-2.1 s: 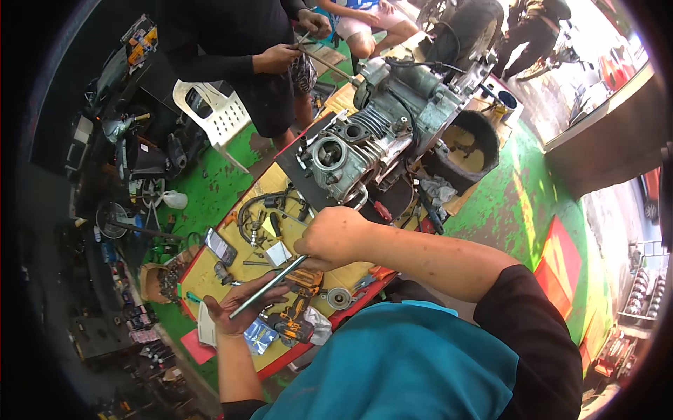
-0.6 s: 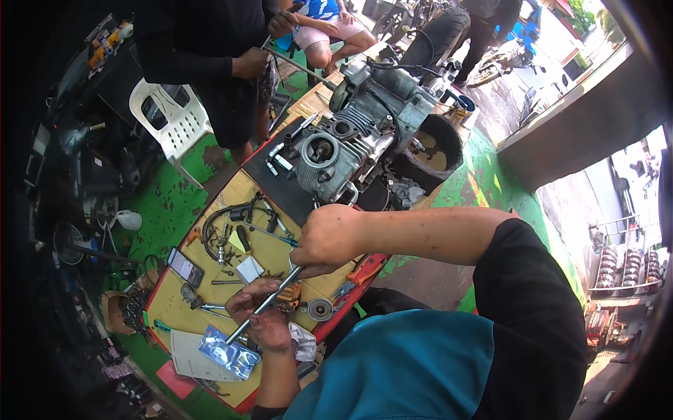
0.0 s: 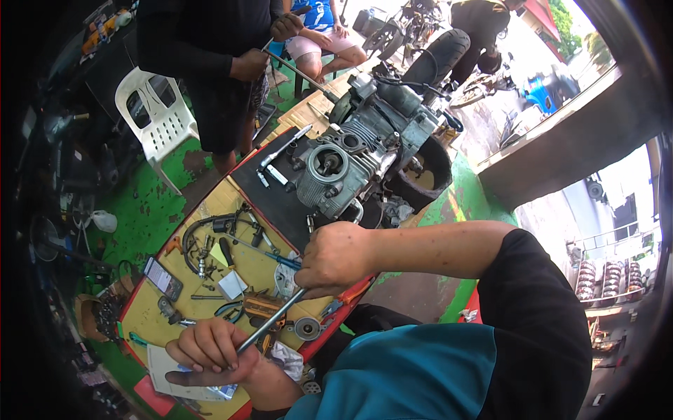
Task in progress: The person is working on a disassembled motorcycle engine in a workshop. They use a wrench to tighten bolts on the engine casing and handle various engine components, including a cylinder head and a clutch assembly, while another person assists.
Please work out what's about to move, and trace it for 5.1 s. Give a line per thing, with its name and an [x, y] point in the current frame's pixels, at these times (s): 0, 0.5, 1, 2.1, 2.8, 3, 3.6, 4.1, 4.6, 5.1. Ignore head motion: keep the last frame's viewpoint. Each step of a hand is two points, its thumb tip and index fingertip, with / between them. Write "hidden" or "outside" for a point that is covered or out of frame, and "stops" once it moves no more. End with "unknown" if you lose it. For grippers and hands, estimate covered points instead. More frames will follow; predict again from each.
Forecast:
long steel rod: [271, 320] [279, 326] [280, 326] [284, 328] [287, 330] [286, 332] [287, 333] [289, 335] [290, 330] [275, 330]
left hand: [160, 376]/[197, 364] [200, 393]/[213, 386] [203, 404]/[216, 394] [201, 404]/[218, 404] [198, 411]/[216, 412] [202, 409]/[212, 411] outside/[215, 419] outside outside [161, 405]/[197, 402]
right hand: [309, 294]/[320, 275] [314, 296]/[327, 278] [319, 299]/[316, 289] [320, 305]/[328, 291] [326, 303]/[326, 292] [325, 304]/[321, 296] [321, 305]/[320, 295] [322, 305]/[322, 294] [324, 305]/[319, 296] [314, 303]/[326, 284]

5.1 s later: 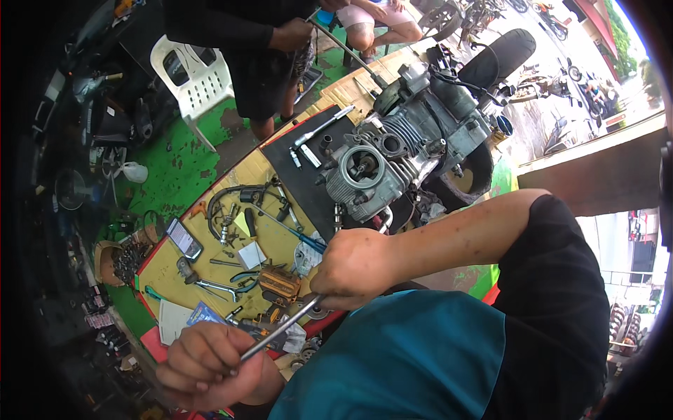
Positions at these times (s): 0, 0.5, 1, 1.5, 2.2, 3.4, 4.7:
chrome socket wrench handle: [384, 226] [381, 223] [376, 227] [406, 257] [423, 307] [450, 245] [425, 229]
long steel rod: [280, 330] [273, 339] [293, 326] [230, 304] [266, 285] hidden [345, 342]
left hand: [167, 388]/[198, 385] [183, 365]/[214, 331] [269, 317]/[272, 295] [221, 308]/[222, 299] [232, 305]/[233, 306] [334, 235]/[300, 188] [360, 163]/[358, 124]
right hand: [324, 302]/[340, 286] [312, 297]/[331, 274] [310, 292]/[324, 269] [340, 288]/[345, 268] [419, 308]/[423, 302] [417, 243]/[423, 228] [414, 232]/[420, 226]

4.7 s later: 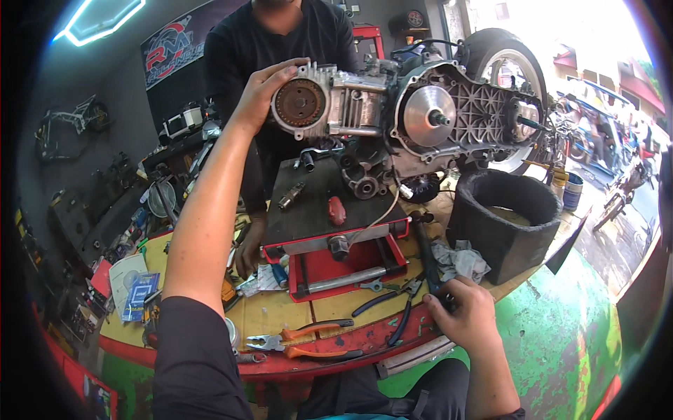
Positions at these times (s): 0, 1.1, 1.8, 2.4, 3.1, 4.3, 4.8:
right hand: [427, 301]/[442, 299] [434, 292]/[444, 295] stops

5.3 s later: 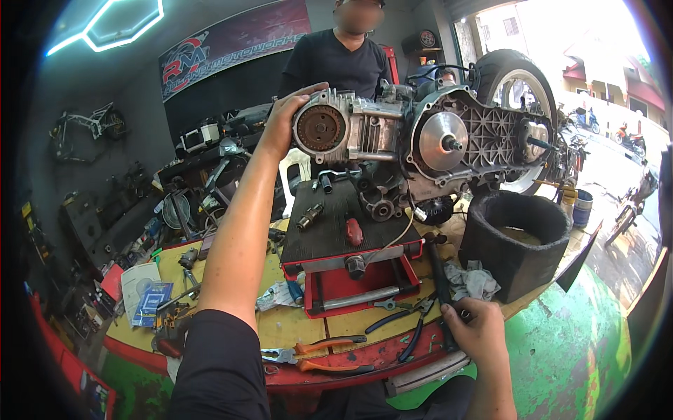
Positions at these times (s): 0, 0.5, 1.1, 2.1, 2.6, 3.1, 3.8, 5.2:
chrome socket wrench handle: [467, 315] [464, 315] [521, 317] [437, 118] [408, 190] [378, 125] [358, 124] [338, 115]
right hand: [446, 309]/[455, 314] [444, 312]/[454, 316] [517, 319]/[517, 296] [471, 156]/[453, 150] [414, 199]/[429, 197] [401, 124]/[387, 113] [383, 124]/[355, 114] [338, 102]/[366, 94]

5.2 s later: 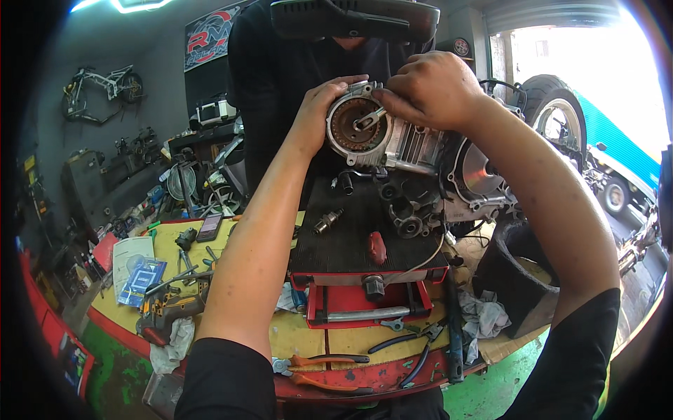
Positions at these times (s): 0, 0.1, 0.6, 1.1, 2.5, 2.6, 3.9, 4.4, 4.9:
chrome socket wrench handle: [379, 112] [378, 113] [378, 111] [376, 112] [396, 118] [396, 117] stops
right hand: [382, 98]/[412, 95] [386, 97]/[415, 96] [383, 97]/[411, 95] [382, 95]/[408, 91] [402, 124]/[426, 105] [402, 125]/[425, 105] [409, 123]/[424, 102] [408, 123]/[419, 104] [408, 124]/[421, 107]

